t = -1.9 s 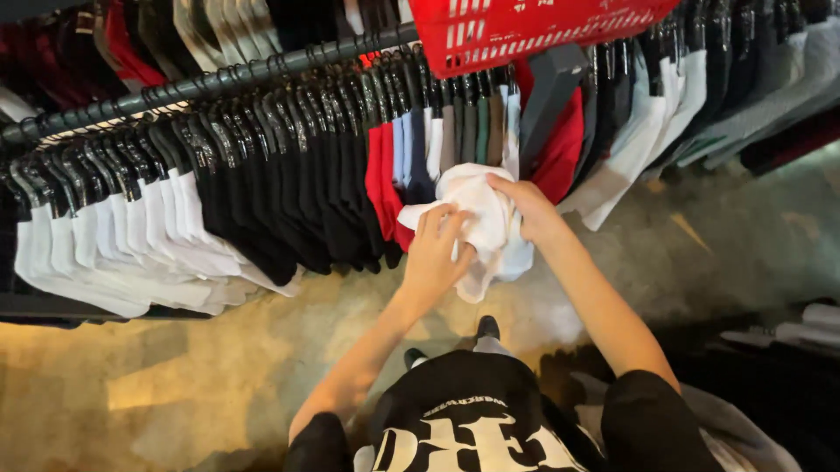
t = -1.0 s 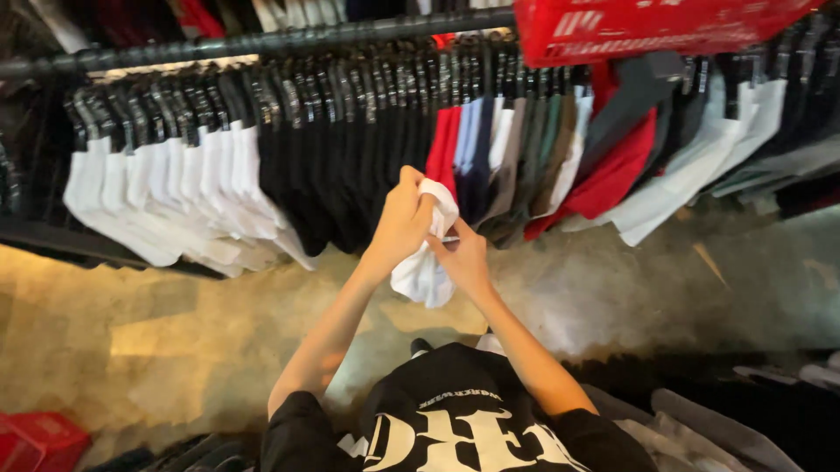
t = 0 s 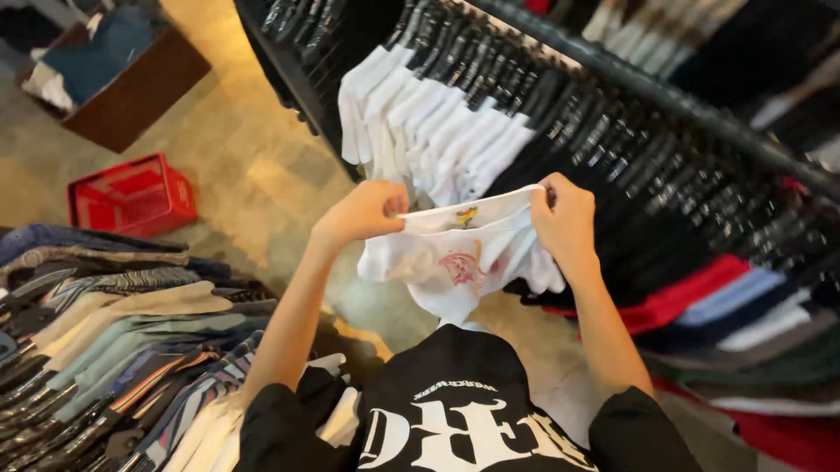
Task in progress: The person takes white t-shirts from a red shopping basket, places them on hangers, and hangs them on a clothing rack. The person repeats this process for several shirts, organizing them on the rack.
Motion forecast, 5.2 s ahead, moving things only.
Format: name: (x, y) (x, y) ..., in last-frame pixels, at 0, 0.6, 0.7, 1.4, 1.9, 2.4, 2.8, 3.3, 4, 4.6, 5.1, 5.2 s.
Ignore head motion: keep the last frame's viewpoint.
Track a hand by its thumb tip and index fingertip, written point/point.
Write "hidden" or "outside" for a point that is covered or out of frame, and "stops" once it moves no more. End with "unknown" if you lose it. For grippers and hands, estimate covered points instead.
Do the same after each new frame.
white t-shirt with pink print: (459, 256) (411, 190) (405, 181) (324, 156) (316, 108) (302, 100) (288, 106) (298, 104) (295, 108) (299, 86) (284, 79) (278, 60)
black plastic-wrapped hanger: hidden hidden hidden (366, 51) (366, 51) (383, 49) (346, 128) (337, 79) (339, 59) (362, 124) (352, 138) (355, 138)
left hand: (396, 219)/(399, 210) (346, 159)/(353, 161) (343, 153)/(350, 158) (293, 121)/(306, 128) (296, 66)/(308, 66) (305, 69)/(310, 64) (321, 58)/(331, 62) (317, 55)/(322, 62) (302, 71)/(313, 64) (320, 32)/(319, 37) (320, 72)/(330, 60) (322, 84)/(330, 72)
right hand: (537, 189)/(536, 193) (444, 146)/(453, 155) (442, 139)/(451, 145) (378, 158)/(388, 163) (373, 46)/(393, 51) (386, 69)/(386, 72) (338, 151)/(336, 164) (315, 95)/(324, 104) (336, 70)/(346, 79) (358, 134)/(362, 154) (343, 149)/(355, 162) (343, 150)/(352, 159)

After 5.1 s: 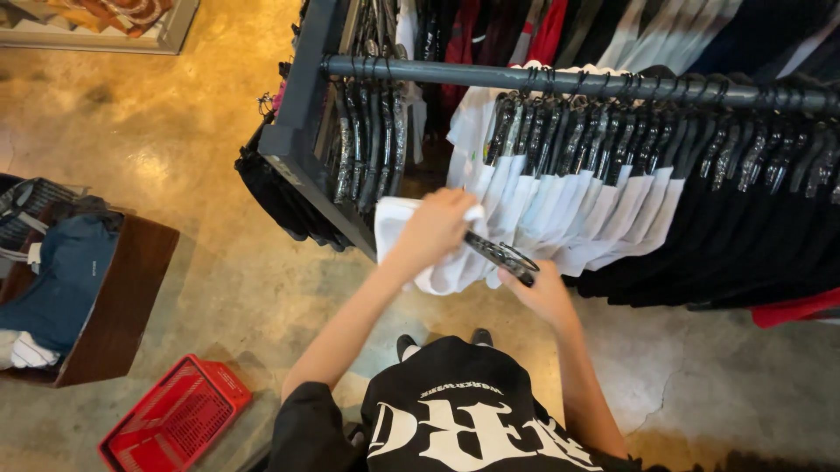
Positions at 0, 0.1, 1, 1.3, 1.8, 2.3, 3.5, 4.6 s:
white t-shirt with pink print: (430, 252) (412, 236) (404, 245) (391, 246) (403, 232) (421, 236) (481, 243) (516, 271)
black plastic-wrapped hanger: (508, 258) (498, 253) (483, 228) (433, 193) (417, 170) (420, 176) (527, 185) (517, 206)
left hand: (464, 222)/(472, 205) (476, 232)/(482, 217) (445, 242)/(400, 205) (398, 208)/(333, 194) (388, 187)/(333, 182) (393, 198)/(346, 195) (335, 184)/(341, 180) (471, 223)/(450, 209)
right hand: (502, 272)/(513, 276) (491, 271)/(496, 271) (500, 251)/(491, 237) (504, 264)/(508, 231) (532, 258)/(545, 247) (546, 245)/(551, 239) (543, 211)/(543, 197) (553, 251)/(560, 227)

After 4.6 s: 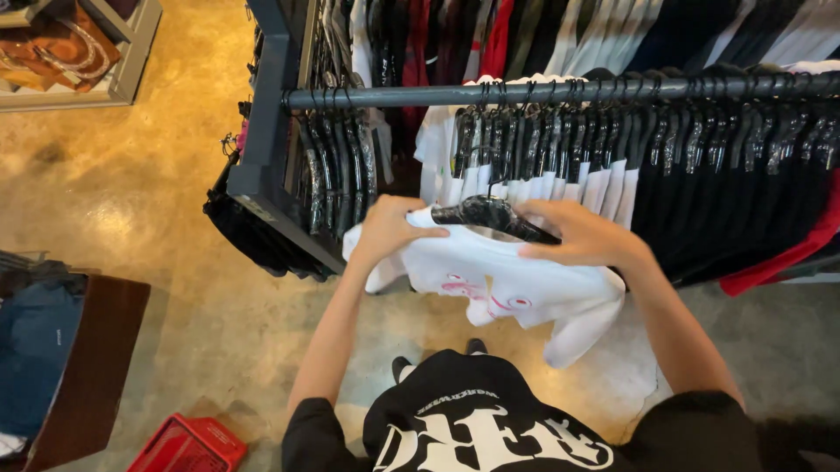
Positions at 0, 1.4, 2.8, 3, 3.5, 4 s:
white t-shirt with pink print: (492, 275) (399, 219) (396, 140) (402, 133) (433, 185) (433, 185)
black plastic-wrapped hanger: (486, 212) (423, 175) (412, 124) (418, 122) (458, 113) hidden
left hand: (444, 234)/(423, 221) (423, 224)/(424, 214) (418, 174)/(413, 155) (424, 173)/(420, 152) (508, 289)/(519, 271) (579, 353)/(593, 338)
right hand: (524, 252)/(529, 228) (428, 245)/(425, 246) (412, 173)/(407, 142) (420, 177)/(417, 148) (518, 291)/(518, 282) (589, 354)/(592, 346)

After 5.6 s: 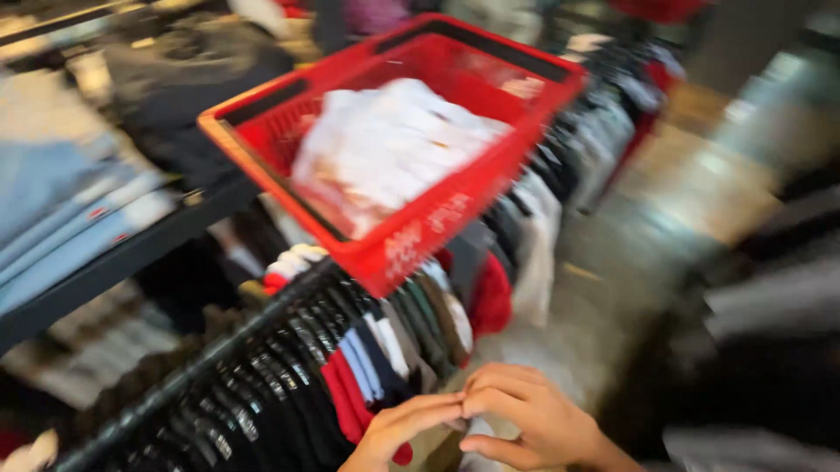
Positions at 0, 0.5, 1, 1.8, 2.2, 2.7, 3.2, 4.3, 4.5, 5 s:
white t-shirt with blue and orange ape logo: (400, 144) (400, 144) (400, 144) (418, 149) (401, 126) (474, 74) (488, 282) (571, 435) (532, 452) outside
right hand: (467, 446)/(469, 412) (497, 238)/(477, 220) (487, 155)/(454, 139) (407, 117)/(389, 104) (414, 108)/(412, 63) (550, 16)/(548, 2) (603, 354)/(586, 336) (580, 329)/(566, 321) (547, 380)/(530, 372) outside

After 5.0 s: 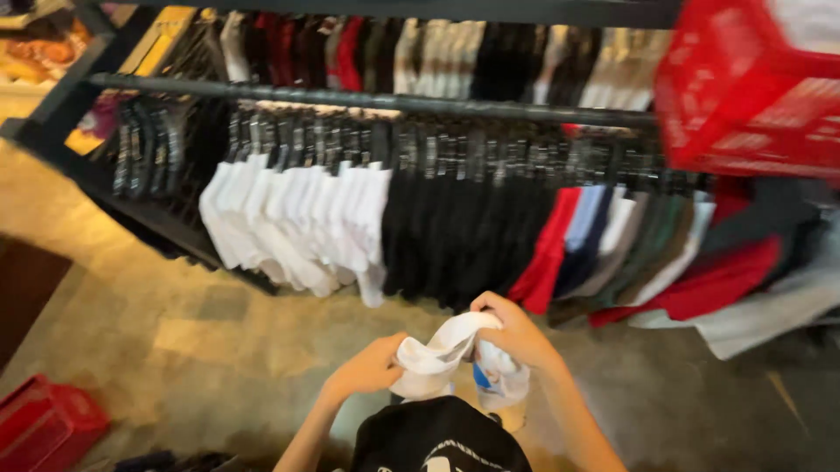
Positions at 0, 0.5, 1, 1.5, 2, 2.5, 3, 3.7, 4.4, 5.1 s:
white t-shirt with blue and orange ape logo: (459, 357) (344, 300) (280, 235) (221, 227) (204, 219) (176, 211) (174, 194) (209, 199) (216, 188) (135, 165)
black plastic-wrapped hanger: (176, 147) (176, 147) (176, 147) (176, 147) (216, 111) (249, 217) (257, 222) (276, 246) (268, 219) (116, 87)
left hand: (400, 358)/(411, 349) (291, 293)/(288, 293) (230, 219)/(234, 226) (185, 202)/(199, 201) (189, 190)/(187, 190) (193, 161)/(190, 157) (239, 189)/(231, 179) (212, 204)/(222, 160) (178, 102)/(178, 95) (119, 118)/(89, 90)
right hand: (480, 335)/(476, 316) (360, 284)/(366, 269) (301, 208)/(309, 209) (221, 175)/(246, 172) (234, 134)/(245, 138) (289, 256)/(289, 271) (278, 257)/(290, 252) (281, 259)/(292, 251) (277, 240)/(298, 221) (234, 206)/(266, 181)

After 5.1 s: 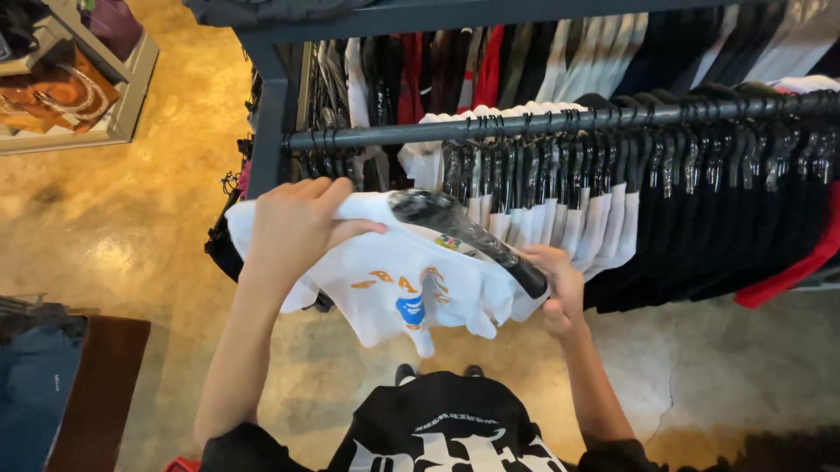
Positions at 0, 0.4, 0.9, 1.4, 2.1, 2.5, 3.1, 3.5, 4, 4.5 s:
white t-shirt with blue and orange ape logo: (394, 275) (404, 276) (409, 278) (428, 286) (447, 288) (450, 303) (472, 323) (459, 307) (489, 300) (480, 323)
black plastic-wrapped hanger: (430, 210) (416, 201) (396, 202) (386, 202) (385, 200) (404, 211) (470, 287) (479, 278) (510, 269) (472, 266)
left hand: (385, 231)/(340, 204) (376, 231)/(319, 216) (364, 234)/(305, 226) (365, 239)/(312, 228) (376, 235)/(330, 235) (382, 250)/(343, 241) (439, 301)/(401, 279) (411, 289)/(414, 262) (419, 297)/(411, 255) (417, 270)/(406, 253)
right hand: (542, 306)/(516, 251) (545, 284)/(559, 249) (557, 277)/(571, 266) (611, 292)/(606, 289) (687, 291)/(642, 282) (636, 299)/(619, 277) (480, 272)/(494, 262) (489, 300)/(482, 270) (533, 292)/(537, 272) (531, 333)/(523, 318)

